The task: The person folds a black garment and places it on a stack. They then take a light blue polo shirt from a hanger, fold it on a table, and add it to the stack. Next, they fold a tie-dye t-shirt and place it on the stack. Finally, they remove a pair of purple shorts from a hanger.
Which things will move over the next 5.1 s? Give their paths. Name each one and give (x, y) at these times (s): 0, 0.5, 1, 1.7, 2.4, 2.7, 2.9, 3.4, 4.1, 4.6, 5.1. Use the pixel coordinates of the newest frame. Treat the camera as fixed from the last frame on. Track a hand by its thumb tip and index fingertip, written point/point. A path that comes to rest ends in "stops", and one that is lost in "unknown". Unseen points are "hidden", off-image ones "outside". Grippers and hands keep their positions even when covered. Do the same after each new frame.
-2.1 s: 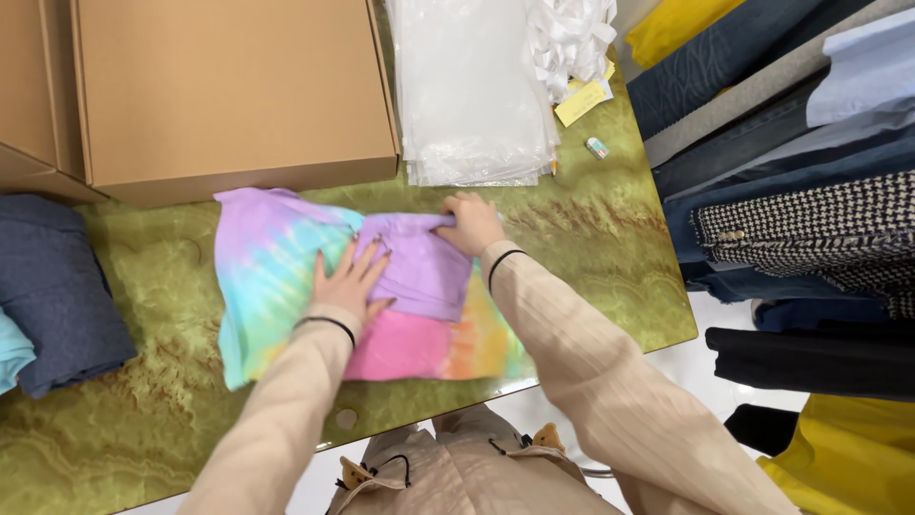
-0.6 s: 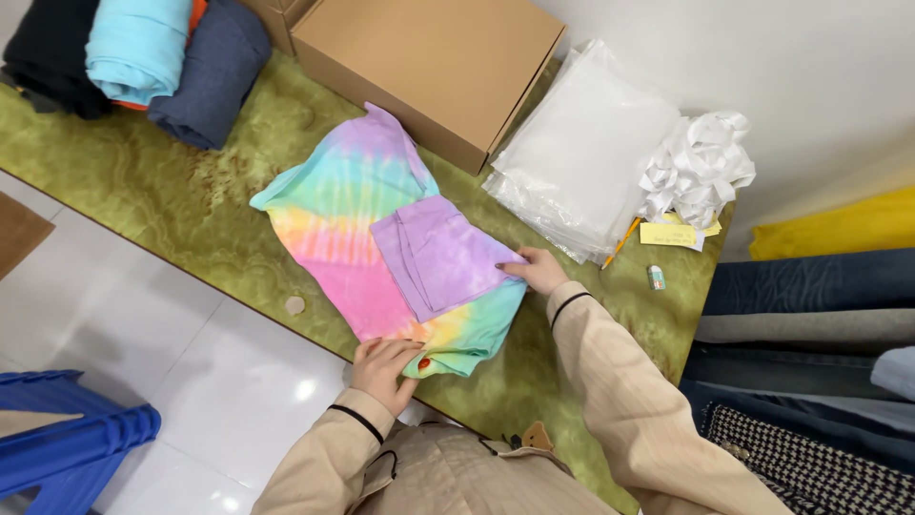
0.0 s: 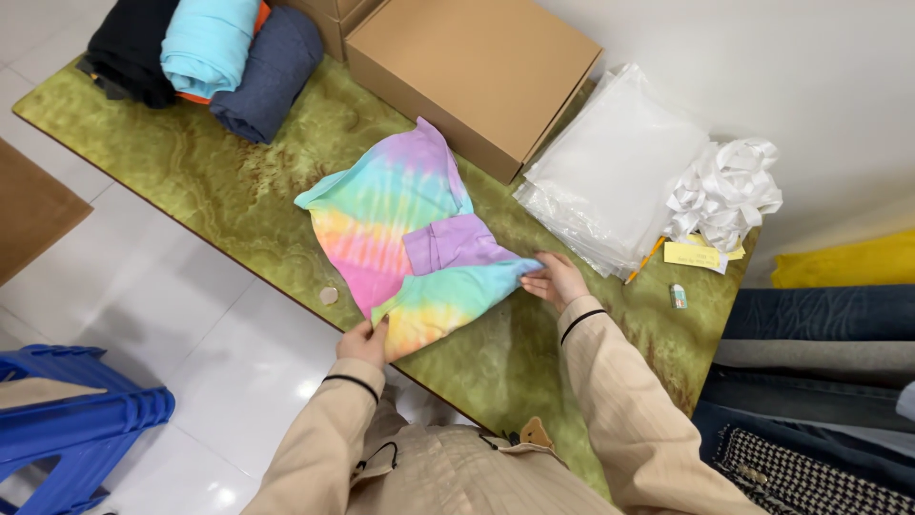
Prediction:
tie-dye t-shirt: (407, 246) (402, 241) (403, 242) (397, 226) (406, 223) (417, 233) (414, 226) (418, 228) (414, 206) (410, 206) (413, 219)
left hand: (387, 322)/(384, 328) (426, 354)/(416, 323) (395, 328)/(392, 323) (394, 315)/(399, 281) (378, 287)/(383, 272) (374, 276)/(377, 243) (389, 296)/(394, 254) (379, 258)/(379, 251) (387, 241)/(400, 193) (384, 230)/(401, 195) (395, 254)/(382, 219)
right hand: (534, 253)/(542, 251) (495, 316)/(480, 281) (487, 296)/(482, 287) (470, 263)/(461, 240) (465, 280)/(464, 263) (462, 260)/(460, 246) (459, 246)/(455, 226) (441, 275)/(440, 236) (443, 201)/(466, 184) (452, 207)/(464, 182) (456, 213)/(498, 229)

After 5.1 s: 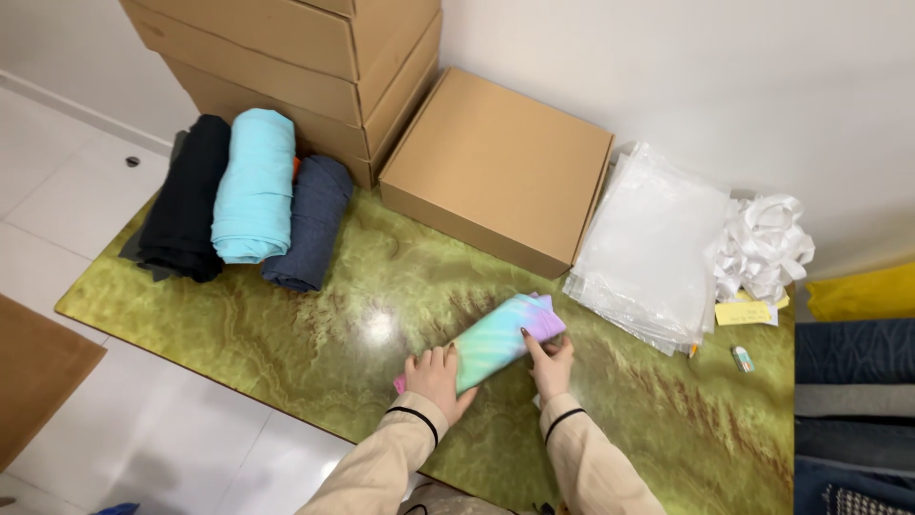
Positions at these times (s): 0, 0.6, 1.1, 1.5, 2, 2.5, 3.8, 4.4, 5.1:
tie-dye t-shirt: (483, 345) (453, 363) (258, 286) (181, 162) (180, 166) (161, 187) hidden hidden hidden
left hand: (475, 387)/(451, 350) (462, 383)/(429, 362) (271, 293)/(245, 286) (204, 189)/(160, 168) (197, 185)/(165, 144) (333, 281)/(325, 240) outside outside outside
right hand: (527, 333)/(563, 333) (463, 329)/(466, 323) (252, 235)/(274, 227) (188, 129)/(229, 102) (196, 173)/(208, 137) (330, 266)/(351, 248) unknown

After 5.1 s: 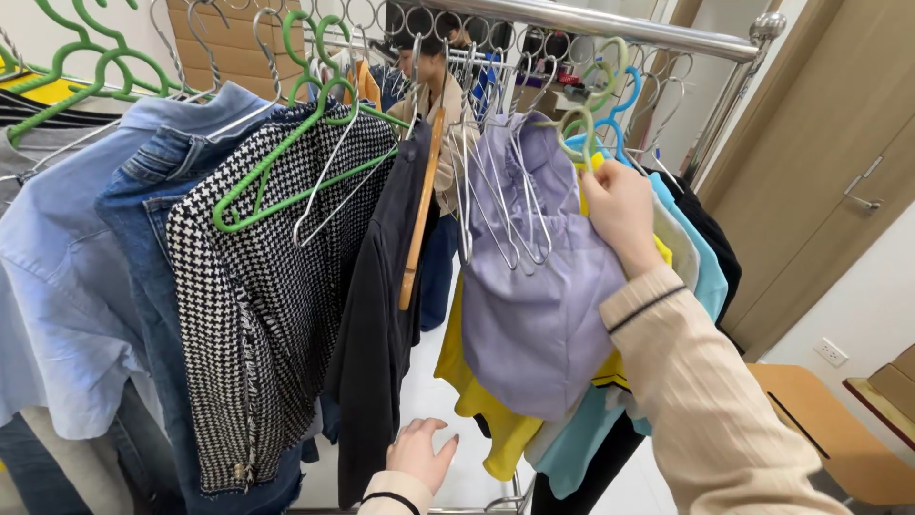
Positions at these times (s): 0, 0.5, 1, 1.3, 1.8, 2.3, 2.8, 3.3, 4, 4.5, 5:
purple shorts: (539, 279) (595, 469) outside outside outside outside (520, 479) (399, 439) (465, 408) (450, 401) (438, 453)
pale green plastic hanger: (579, 150) (580, 347) (536, 456) (508, 465) (501, 480) (556, 465) (580, 416) (595, 398) (583, 195) (551, 181) (572, 203)
left hand: (454, 437)/(444, 427) (468, 408)/(458, 397) (473, 432)/(472, 408) (437, 437)/(430, 439) (398, 422)/(384, 436) (397, 417)/(381, 445) (449, 419)/(442, 433) (468, 411)/(452, 420) (478, 376)/(462, 385) (465, 376)/(451, 387) (435, 369)/(429, 382)
right hand: (587, 176)/(597, 195) (611, 382)/(615, 394) (583, 481)/(593, 494) (554, 490)/(568, 502) (522, 489)/(530, 497) (595, 469)/(580, 463) (629, 420)/(623, 446) (630, 386)/(639, 412) (603, 159)/(619, 181) (570, 140)/(586, 148) (609, 231)/(619, 258)

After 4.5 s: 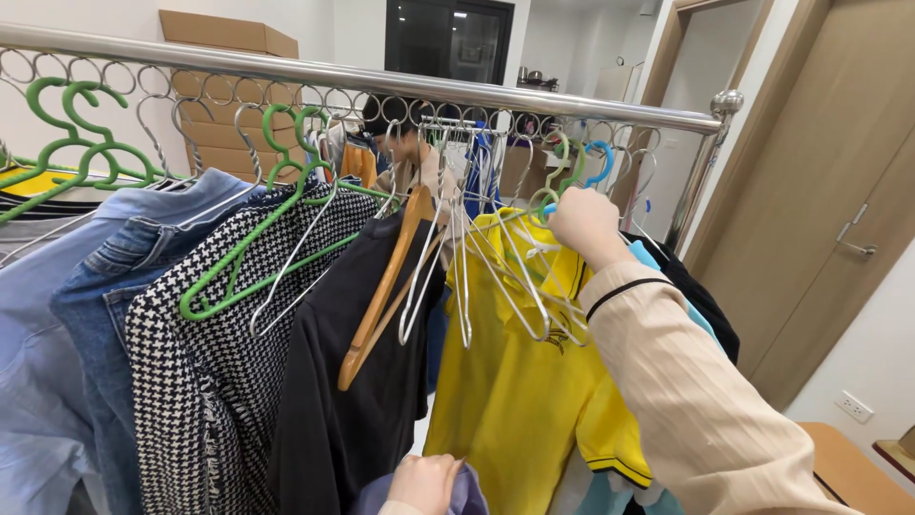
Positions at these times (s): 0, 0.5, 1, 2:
purple shorts: (443, 494) outside outside hidden
pale green plastic hanger: (536, 255) (555, 285) (555, 285) hidden
left hand: (459, 463)/(444, 476) (423, 460)/(417, 475) outside unknown
right hand: (553, 214)/(569, 221) (595, 315)/(609, 343) outside outside

